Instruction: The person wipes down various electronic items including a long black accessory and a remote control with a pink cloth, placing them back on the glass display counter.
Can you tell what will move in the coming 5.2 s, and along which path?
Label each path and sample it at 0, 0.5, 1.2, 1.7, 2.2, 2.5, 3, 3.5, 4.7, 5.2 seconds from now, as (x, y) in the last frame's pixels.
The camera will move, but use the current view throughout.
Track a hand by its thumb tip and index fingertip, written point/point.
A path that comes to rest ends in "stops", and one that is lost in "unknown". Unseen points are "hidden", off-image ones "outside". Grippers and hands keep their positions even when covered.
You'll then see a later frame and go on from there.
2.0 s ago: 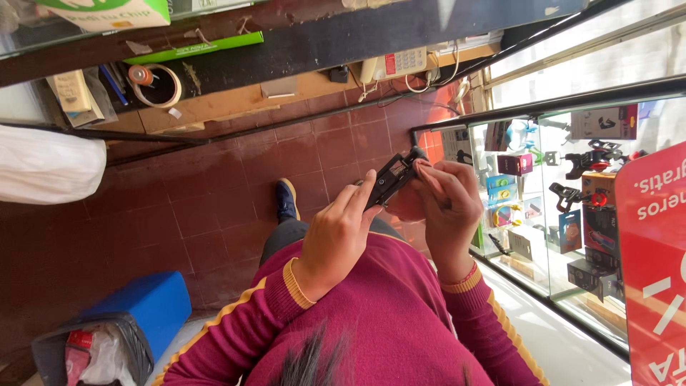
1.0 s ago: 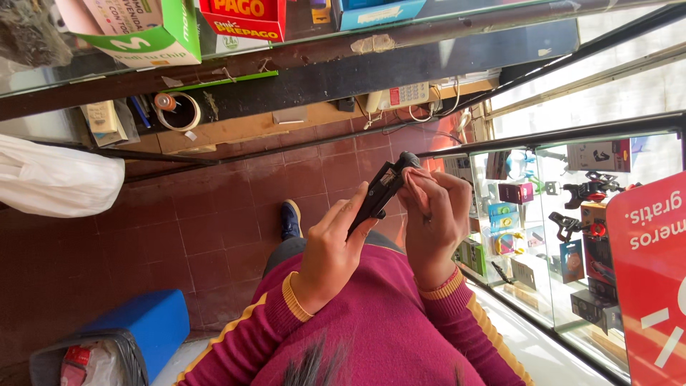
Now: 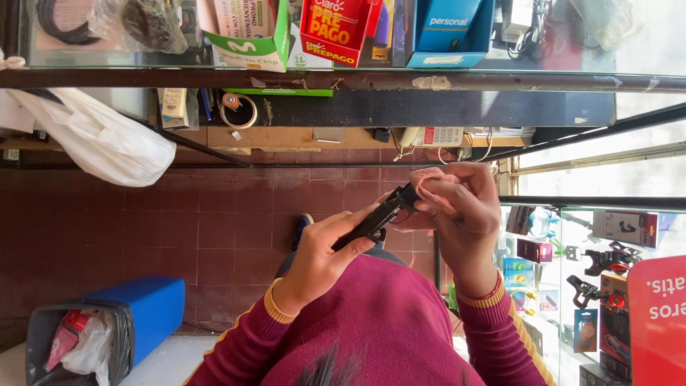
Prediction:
black folding selfie stick: (375, 219) (384, 217) (363, 185) (361, 183) (371, 202) (373, 200) (372, 194) (370, 210) (384, 208) (391, 216)
pink cloth: (424, 193) (425, 199) (389, 219) (365, 217) (387, 233) (390, 224) (371, 250) (386, 237) (415, 233) (428, 249)
left hand: (376, 235)/(382, 205) (375, 243)/(383, 215) (360, 213)/(360, 190) (358, 211)/(359, 186) (371, 224)/(368, 191) (365, 225)/(360, 193) (361, 226)/(358, 192) (365, 227)/(353, 199) (372, 225)/(372, 206) (371, 231)/(384, 219)
right hand: (413, 196)/(425, 185) (409, 193)/(416, 194) (408, 191)/(406, 177) (359, 198)/(362, 192) (389, 187)/(390, 174) (392, 186)/(387, 179) (367, 212)/(364, 216) (397, 186)/(401, 190) (421, 189)/(417, 177) (434, 208)/(425, 188)

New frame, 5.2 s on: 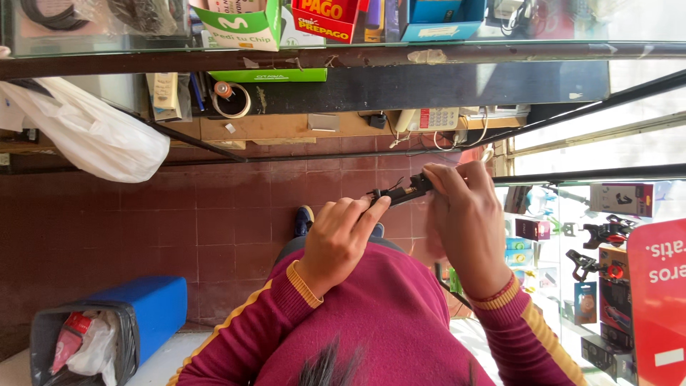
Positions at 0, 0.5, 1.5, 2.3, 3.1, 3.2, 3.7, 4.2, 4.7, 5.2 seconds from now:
black folding selfie stick: (394, 195) (394, 198) (372, 204) (373, 202) (335, 141) (339, 116) (504, 28) outside outside outside
pink cloth: (432, 227) (428, 224) (416, 177) (402, 194) (345, 197) (345, 226) (476, 208) (666, 86) (590, 76) (497, 168)
left hand: (375, 212)/(387, 199) (376, 214)/(383, 198) (364, 207)/(378, 217) (366, 191)/(381, 231) (314, 141)/(355, 122) (320, 117)/(360, 98) (489, 74)/(492, 8) (507, 18)/outside (497, 21)/outside outside
right hand: (437, 186)/(427, 167) (445, 180)/(429, 170) (431, 181)/(410, 177) (400, 206)/(386, 198) (346, 211)/(338, 186) (343, 213)/(337, 214) (562, 168)/(529, 199) (601, 34)/(627, 7) (612, 17)/(624, 6) (530, 105)/(526, 103)

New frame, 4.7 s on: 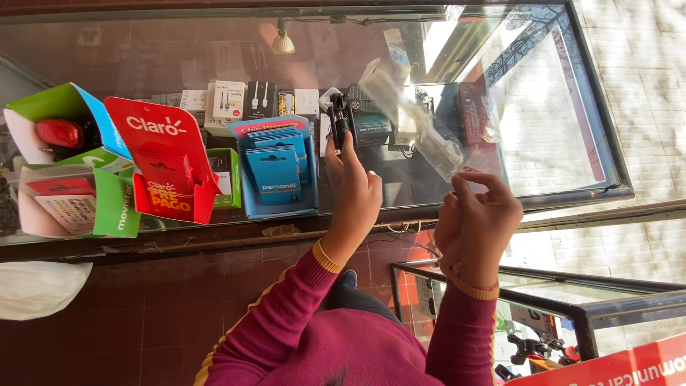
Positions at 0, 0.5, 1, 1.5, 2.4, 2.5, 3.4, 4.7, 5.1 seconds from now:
black folding selfie stick: (341, 120) (313, 204) stops
pink cloth: (447, 231) (367, 327) outside outside (145, 377) outside (110, 375) (103, 380) outside
clear plastic package: (416, 123) (368, 187) (41, 378) outside (24, 381) (37, 372) outside (4, 341) outside
left hand: (368, 177)/(349, 130) (243, 233)/(289, 171) (72, 351)/(156, 214) (64, 363)/(147, 265) (115, 349)/(134, 272) (102, 346)/(133, 264) outside/(19, 269) (57, 363)/(94, 283) (27, 356)/(55, 279)
right hand: (455, 182)/(461, 174) (388, 267)/(387, 262) (263, 318)/(242, 323) (256, 329)/(249, 311) (166, 334)/(139, 305) (160, 348)/(144, 333) (107, 371)/(87, 362) (102, 357)/(70, 339) (114, 366)/(75, 355)

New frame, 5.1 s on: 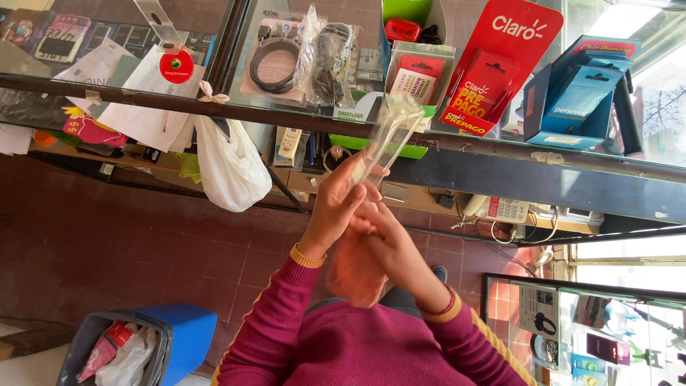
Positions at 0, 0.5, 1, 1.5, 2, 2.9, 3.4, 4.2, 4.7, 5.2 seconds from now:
black folding selfie stick: (627, 120) (627, 120) (627, 120) (627, 120) (627, 120) (627, 120) (627, 120) (627, 120) (627, 120) outside
pink cloth: (357, 268) (370, 224) (357, 265) (360, 233) (367, 222) (378, 235) (378, 244) outside outside outside
clear plastic package: (384, 150) (370, 148) (372, 149) (368, 155) (357, 161) (385, 169) (387, 178) (437, 214) (481, 196) (457, 208)
left hand: (363, 188)/(369, 142) (358, 173)/(359, 141) (353, 178)/(361, 141) (367, 187)/(369, 141) (358, 183)/(365, 135) (400, 200)/(402, 160) (403, 211)/(395, 199) (426, 180)/(444, 162) (461, 168)/(472, 141) (439, 174)/(459, 150)
right hand: (367, 235)/(345, 215) (374, 223)/(366, 188) (364, 240)/(346, 212) (367, 250)/(355, 239) (380, 242)/(349, 221) (390, 240)/(376, 238) (387, 253)/(371, 243) outside (635, 115)/(662, 94) (674, 127)/outside

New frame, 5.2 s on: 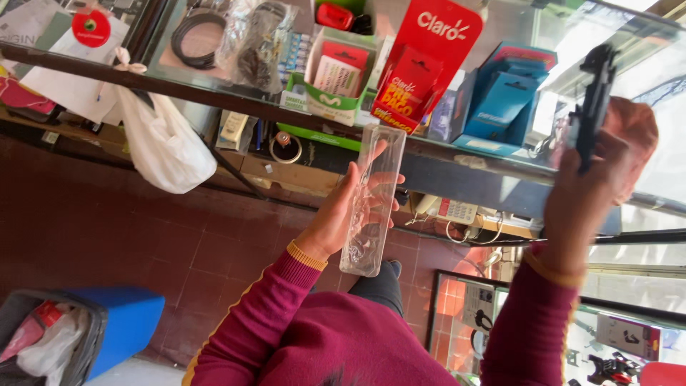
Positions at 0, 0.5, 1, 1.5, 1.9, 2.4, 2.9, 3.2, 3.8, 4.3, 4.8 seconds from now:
black folding selfie stick: (591, 107) (439, 207) (363, 205) (347, 215) (343, 215) (340, 213) (342, 213) (344, 215) (342, 216) (340, 221) (340, 222)
clear plastic package: (373, 200) (343, 213) (344, 219) (343, 220) (340, 218) (337, 218) (343, 217) (342, 217) (340, 219) stops
left hand: (351, 165)/(385, 143) (330, 177)/(366, 162) (335, 181)/(366, 169) (337, 185)/(360, 171) (336, 181)/(361, 172) (332, 180)/(359, 169) (332, 183)/(354, 171) (336, 187)/(357, 169) (337, 192)/(360, 172) (349, 211)/(359, 173) (354, 215)/(361, 181)
right hand: (580, 137)/(592, 132) (458, 199)/(479, 175) (369, 169)/(405, 137) (341, 184)/(371, 157) (345, 188)/(361, 149) (350, 189)/(357, 150) (341, 190)/(358, 147) (352, 175)/(373, 150) (350, 183)/(355, 146) (357, 184)/(367, 148) (349, 190)/(366, 156)

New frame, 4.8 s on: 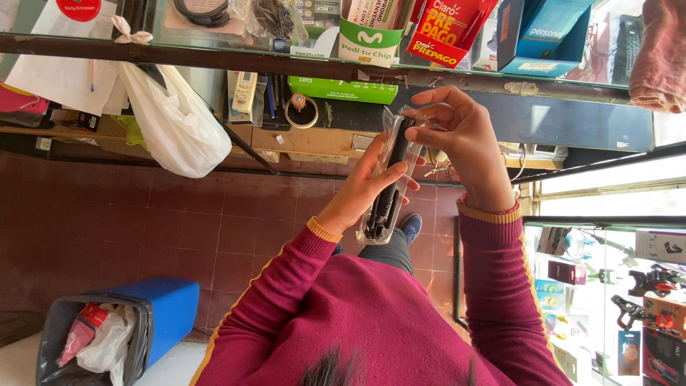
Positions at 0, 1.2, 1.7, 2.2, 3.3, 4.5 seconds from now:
black folding selfie stick: (390, 178) (401, 157) (397, 168) (417, 163) (407, 184) (402, 181)
clear plastic package: (389, 178) (392, 165) (397, 164) (404, 171) (398, 188) (391, 183)
left hand: (406, 167)/(404, 131) (405, 176)/(407, 151) (400, 177)/(400, 148) (391, 201)/(408, 154) (403, 188)/(402, 178) (394, 187)/(408, 168)
right hand: (400, 141)/(412, 102) (406, 166)/(416, 152) (404, 175)/(433, 147) (420, 173)/(443, 157) (404, 198)/(423, 182) (399, 194)/(414, 181)

